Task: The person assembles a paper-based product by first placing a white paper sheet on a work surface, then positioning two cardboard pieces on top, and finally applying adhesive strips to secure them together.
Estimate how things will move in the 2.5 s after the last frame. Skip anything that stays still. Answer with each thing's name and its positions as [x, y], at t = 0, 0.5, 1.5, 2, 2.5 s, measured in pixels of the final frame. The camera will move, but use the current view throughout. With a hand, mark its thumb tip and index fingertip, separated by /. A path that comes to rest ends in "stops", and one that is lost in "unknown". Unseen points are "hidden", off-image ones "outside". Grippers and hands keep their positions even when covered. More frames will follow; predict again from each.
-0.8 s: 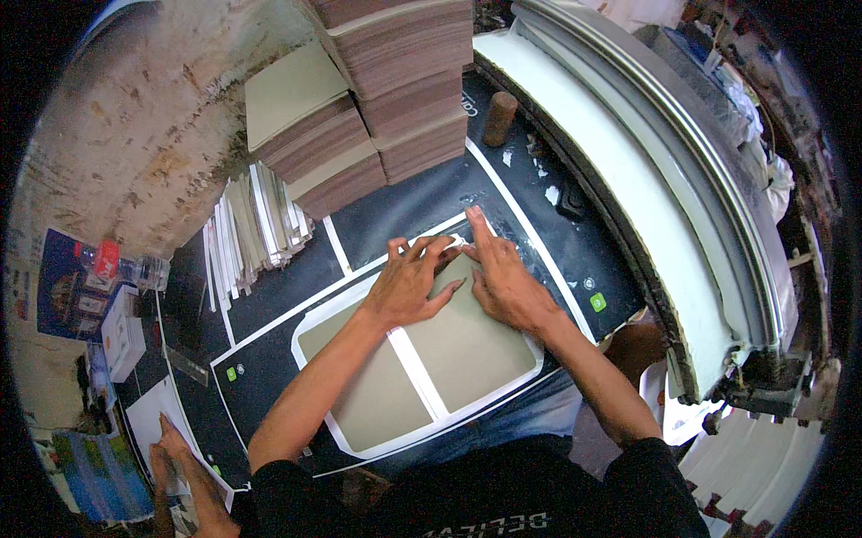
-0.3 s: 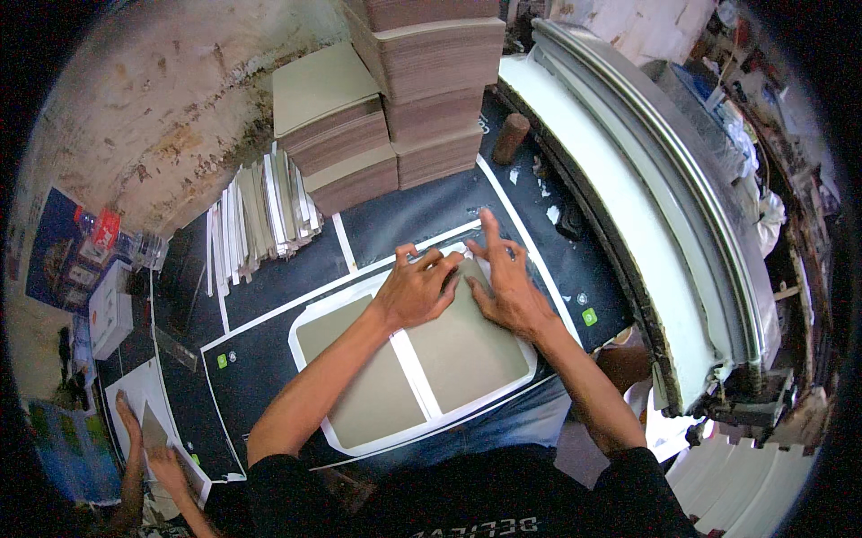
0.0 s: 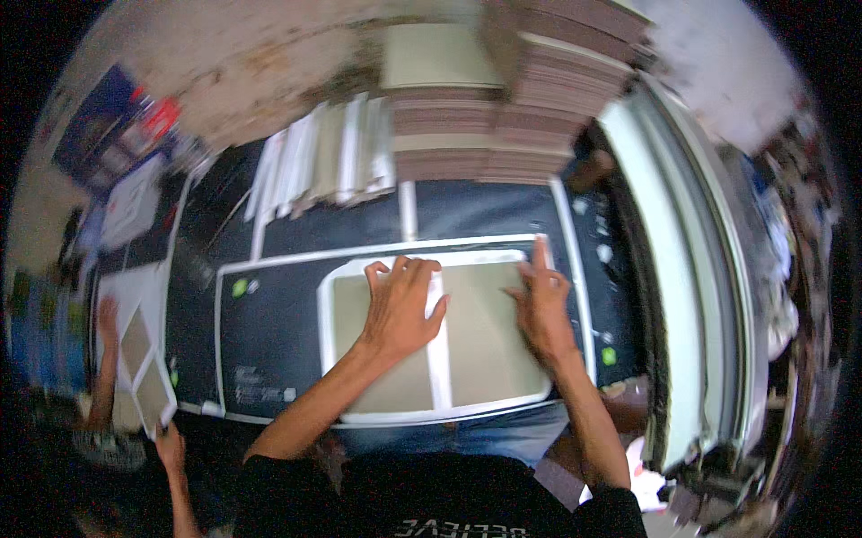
left hand: [441, 295]/[434, 266] [362, 299]/[335, 268] [347, 276]/[341, 268] [351, 285]/[344, 263] [345, 274]/[326, 247]
right hand: [519, 292]/[538, 243] [396, 338]/[387, 320] [359, 269]/[358, 257] [364, 269]/[355, 259] [358, 272]/[354, 264]

